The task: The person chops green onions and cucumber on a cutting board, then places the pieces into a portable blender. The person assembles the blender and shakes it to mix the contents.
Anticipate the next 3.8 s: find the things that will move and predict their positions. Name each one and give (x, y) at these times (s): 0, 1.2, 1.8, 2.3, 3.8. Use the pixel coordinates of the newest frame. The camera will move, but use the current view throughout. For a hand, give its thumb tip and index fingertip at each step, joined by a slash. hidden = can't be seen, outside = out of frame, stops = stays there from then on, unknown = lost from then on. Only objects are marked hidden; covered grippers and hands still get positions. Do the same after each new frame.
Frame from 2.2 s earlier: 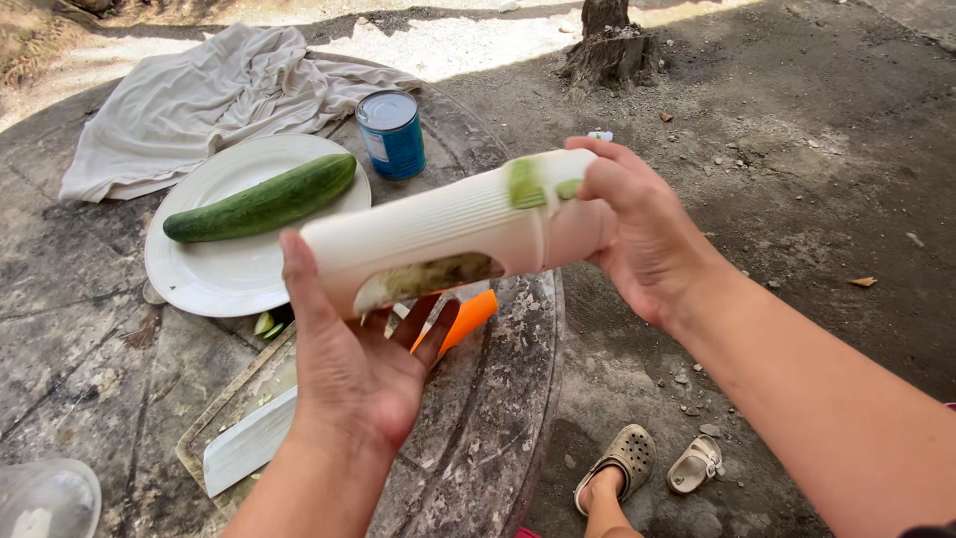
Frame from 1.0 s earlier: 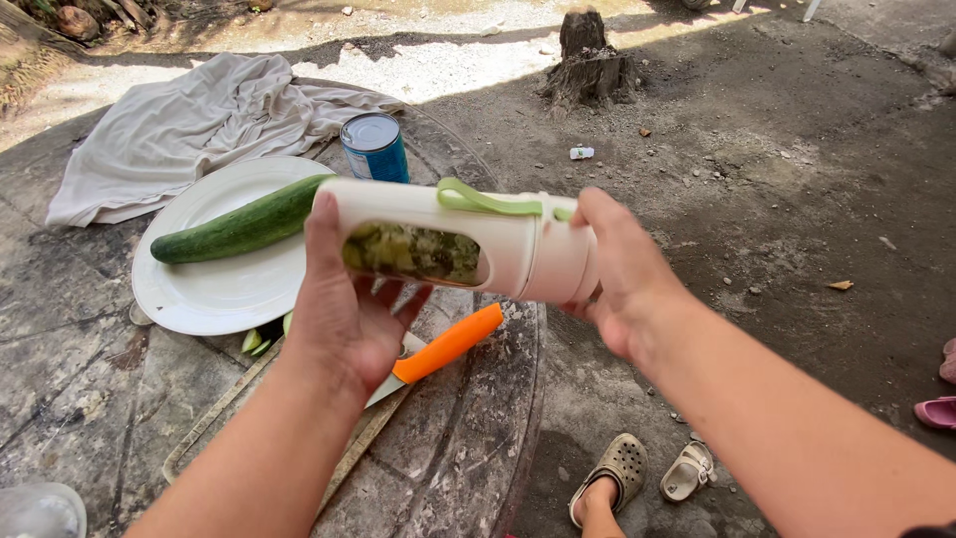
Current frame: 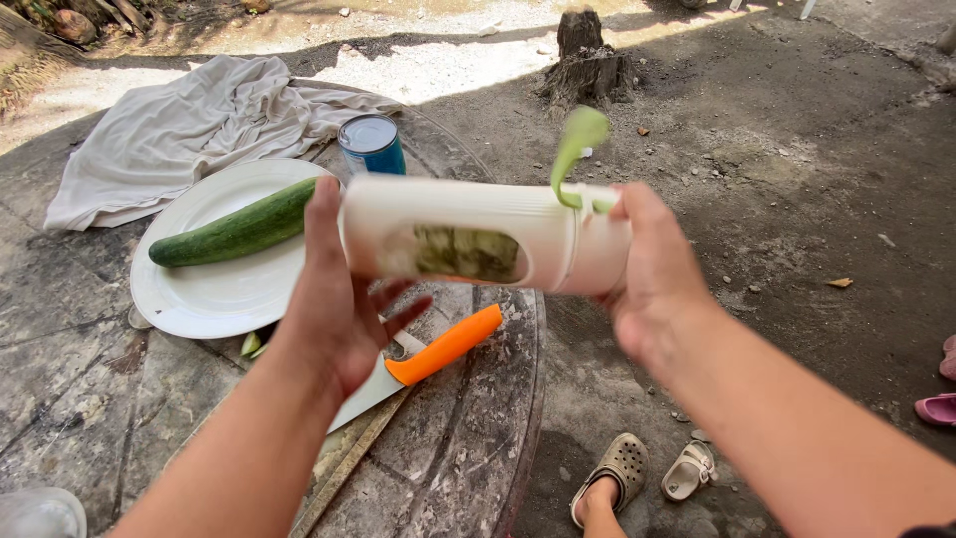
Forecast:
white portable blender with green strap: (481, 236) (533, 219) (521, 241) (493, 206) (488, 243)
left hand: (328, 166)/(402, 206) (409, 99)/(439, 139) (428, 118)/(448, 158) (372, 271)/(457, 282) (341, 57)/(420, 107)
right hand: (613, 197)/(593, 196) (639, 266)/(593, 261) (628, 281)/(581, 280) (538, 144)/(527, 65) (562, 304)/(488, 341)

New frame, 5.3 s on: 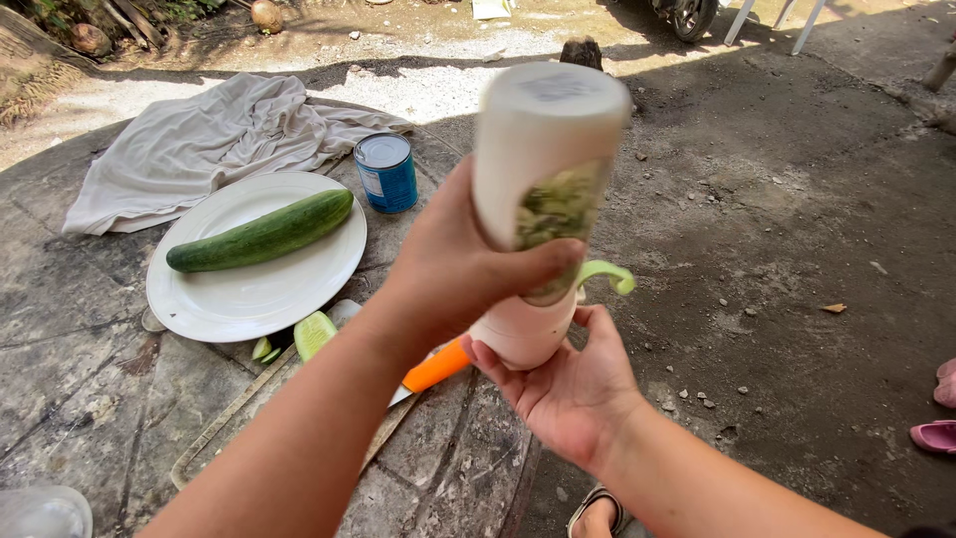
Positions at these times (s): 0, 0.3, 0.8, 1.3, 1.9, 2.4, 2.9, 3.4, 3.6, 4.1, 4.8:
white portable blender with green strap: (541, 217) (446, 239) (434, 246) (434, 235) (420, 223) (440, 262) (602, 92) (540, 152) (456, 229) (431, 211) (479, 170)
left hand: (579, 260)/(532, 169) (390, 215)/(419, 221) (328, 294)/(420, 276) (320, 259)/(411, 259) (429, 194)/(406, 193) (316, 240)/(400, 236) (163, 321)/(260, 293) (239, 302)/(337, 283) (326, 277)/(432, 271) (315, 276)/(410, 249) (547, 265)/(482, 192)
right hand: (577, 301)/(501, 315) (578, 220)/(551, 236) (451, 228)/(513, 133) (484, 247)/(536, 159) (471, 314)/(491, 271) (563, 205)/(519, 229) outside (630, 22)/(609, 41) (483, 163)/(482, 81) (454, 133)/(461, 56) (575, 240)/(493, 249)

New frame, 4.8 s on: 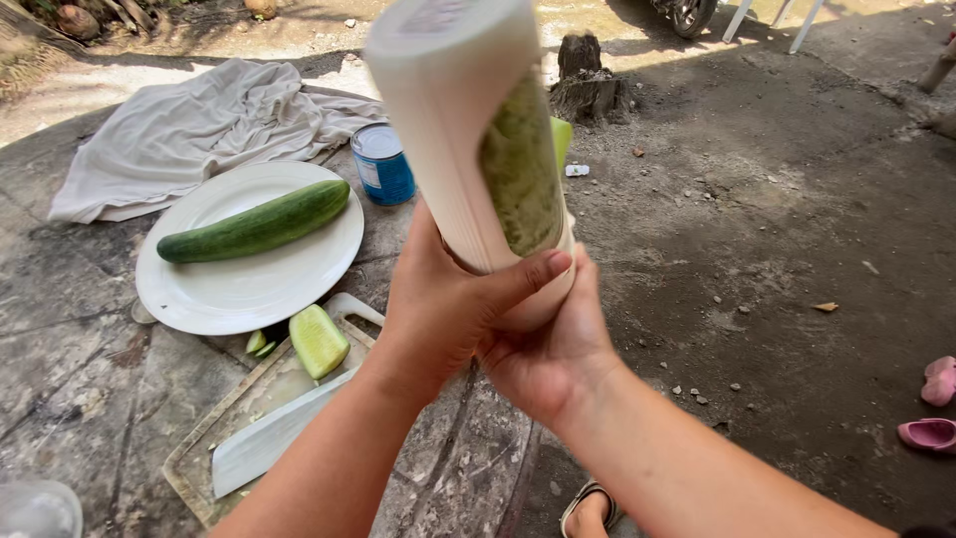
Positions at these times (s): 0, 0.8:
white portable blender with green strap: (485, 164) (489, 246)
left hand: (555, 263)/(488, 187) (485, 282)/(490, 244)
right hand: (579, 239)/(495, 245) (489, 312)/(482, 237)

